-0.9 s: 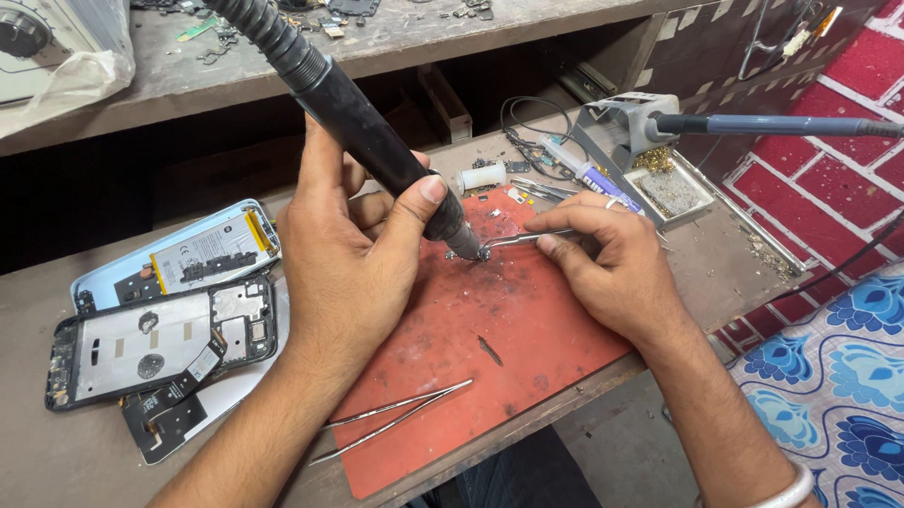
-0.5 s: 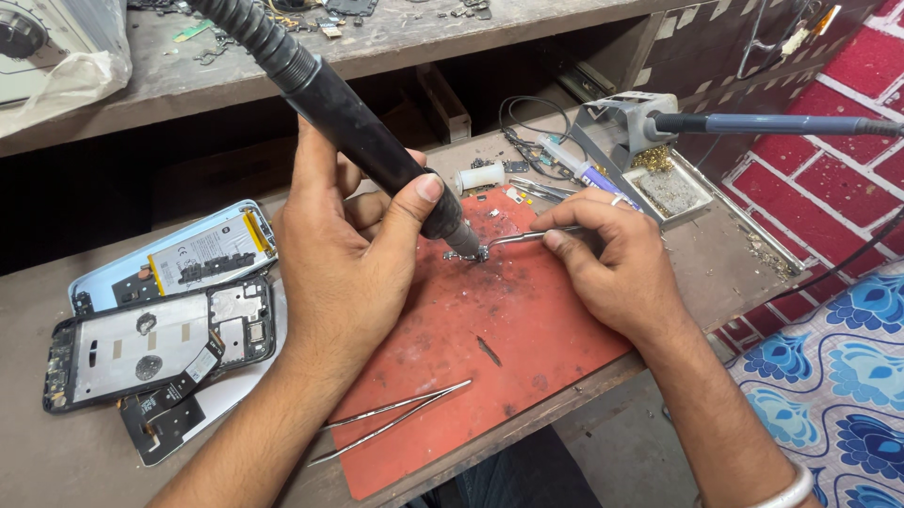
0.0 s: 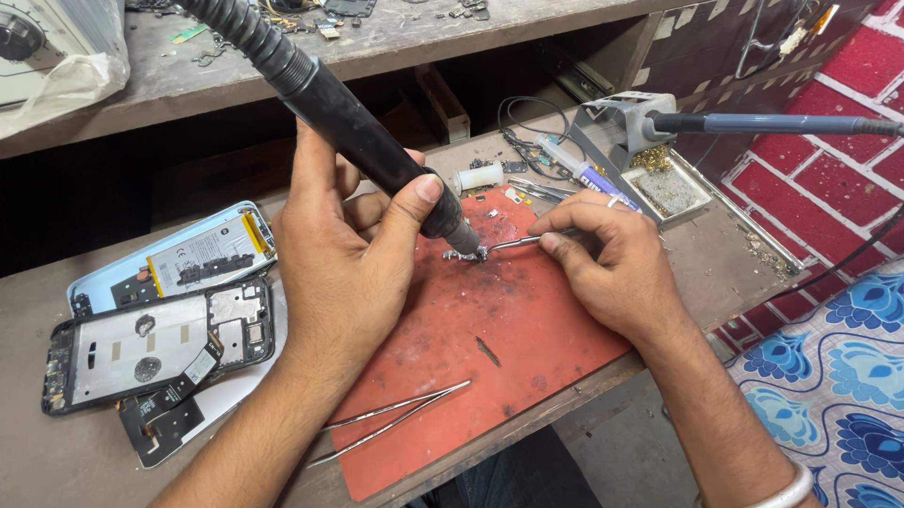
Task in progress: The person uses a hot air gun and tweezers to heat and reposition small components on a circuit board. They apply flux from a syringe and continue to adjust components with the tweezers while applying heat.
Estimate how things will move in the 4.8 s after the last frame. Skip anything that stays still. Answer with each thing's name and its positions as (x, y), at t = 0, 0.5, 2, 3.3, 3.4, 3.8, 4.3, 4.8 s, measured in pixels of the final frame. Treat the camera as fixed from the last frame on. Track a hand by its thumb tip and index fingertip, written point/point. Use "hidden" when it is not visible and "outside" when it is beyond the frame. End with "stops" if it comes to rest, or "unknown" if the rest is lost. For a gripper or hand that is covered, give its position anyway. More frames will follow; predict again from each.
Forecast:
left hand: (424, 188)/(330, 85) (425, 183)/(332, 79) (412, 171)/(330, 74) (405, 169)/(315, 77) stops
right hand: (547, 238)/(539, 229) (548, 237)/(540, 228) (600, 180)/(604, 159) (568, 181)/(655, 102) (569, 186)/(682, 98) (571, 188)/(711, 85) (573, 193)/(684, 95) (569, 205)/(673, 111)

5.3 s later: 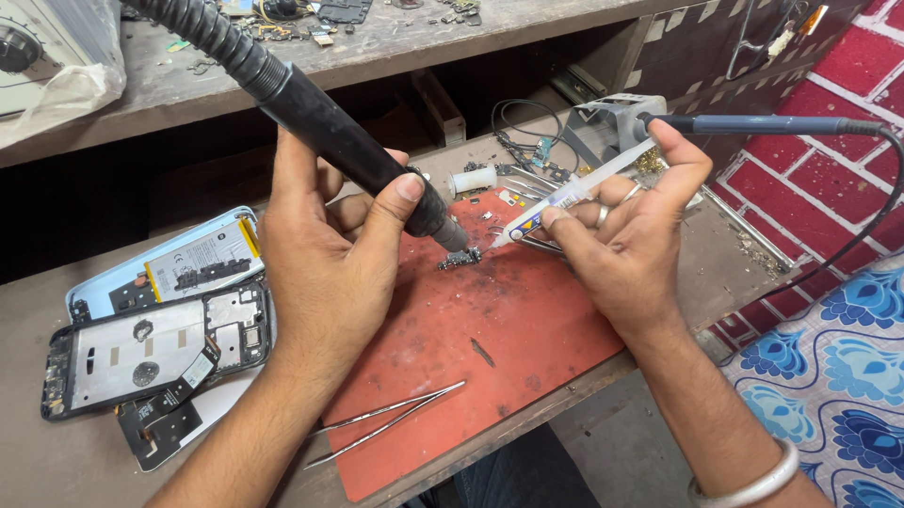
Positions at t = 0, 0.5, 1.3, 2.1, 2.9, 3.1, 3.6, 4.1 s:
flux syringe: (571, 193) (570, 195) (570, 191) (570, 190) (569, 190) (568, 188) (569, 192) (629, 153)
left hand: (409, 176)/(317, 79) (408, 177)/(325, 88) (408, 179)/(329, 88) (405, 182)/(339, 103) (406, 178)/(336, 98) (406, 179)/(341, 103) (405, 182)/(337, 106) (405, 177)/(334, 97)
right hand: (561, 213)/(647, 129) (560, 213)/(645, 134) (557, 213)/(645, 130) (559, 211)/(644, 136) (558, 211)/(643, 132) (558, 210)/(645, 125) (556, 210)/(644, 129) (612, 174)/(757, 90)

